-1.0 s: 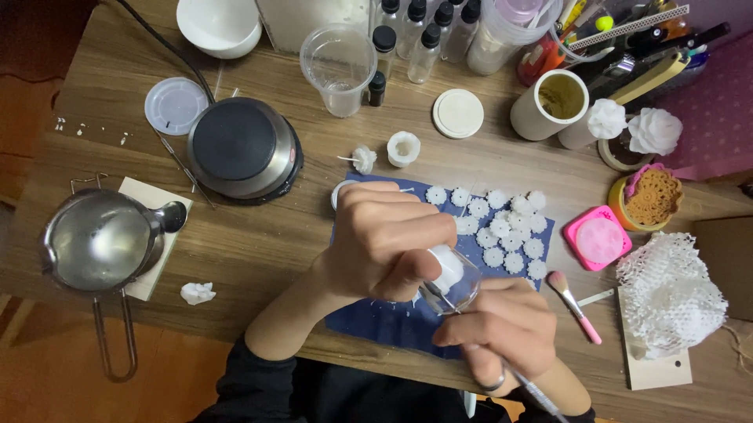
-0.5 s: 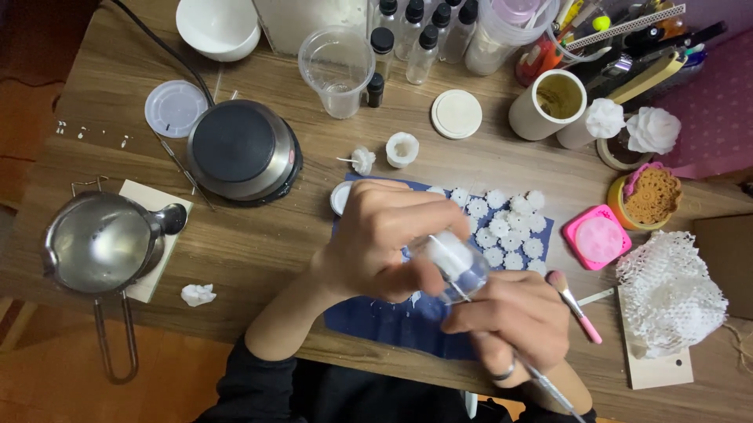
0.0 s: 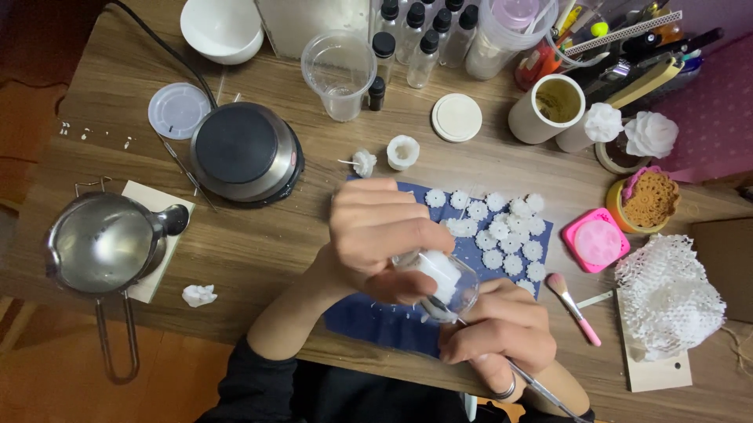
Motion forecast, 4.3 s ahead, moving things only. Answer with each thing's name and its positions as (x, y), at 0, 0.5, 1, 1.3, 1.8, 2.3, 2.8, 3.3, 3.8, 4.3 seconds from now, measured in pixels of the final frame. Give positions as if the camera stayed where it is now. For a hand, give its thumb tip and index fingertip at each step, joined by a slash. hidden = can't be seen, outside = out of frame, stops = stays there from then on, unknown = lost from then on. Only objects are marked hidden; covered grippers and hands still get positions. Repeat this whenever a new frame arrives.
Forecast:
small clear glass with white wax: (439, 283) (434, 279) (439, 279) (436, 280) (439, 271) (440, 276) (434, 278) (432, 285) (420, 278) (435, 257)
thin metal sculpting tool: (506, 361) (497, 355) (510, 347) (500, 356) (509, 348) (514, 349) (505, 353) (498, 353) (498, 355) (489, 338)
left hand: (428, 294)/(444, 254) (436, 262)/(422, 252) (444, 235)/(414, 251) (446, 225)/(407, 253) (460, 225)/(433, 242) (426, 244)/(435, 254) (413, 255)/(423, 258) (411, 292)/(429, 262) (375, 276)/(418, 255) (359, 242)/(415, 232)
right hand: (477, 352)/(447, 352) (469, 337)/(436, 338) (473, 326)/(448, 340) (467, 333)/(436, 338) (474, 325)/(444, 327) (470, 325)/(450, 342) (469, 335)/(437, 337) (459, 338)/(429, 344) (468, 356)/(437, 354) (425, 310)/(460, 287)

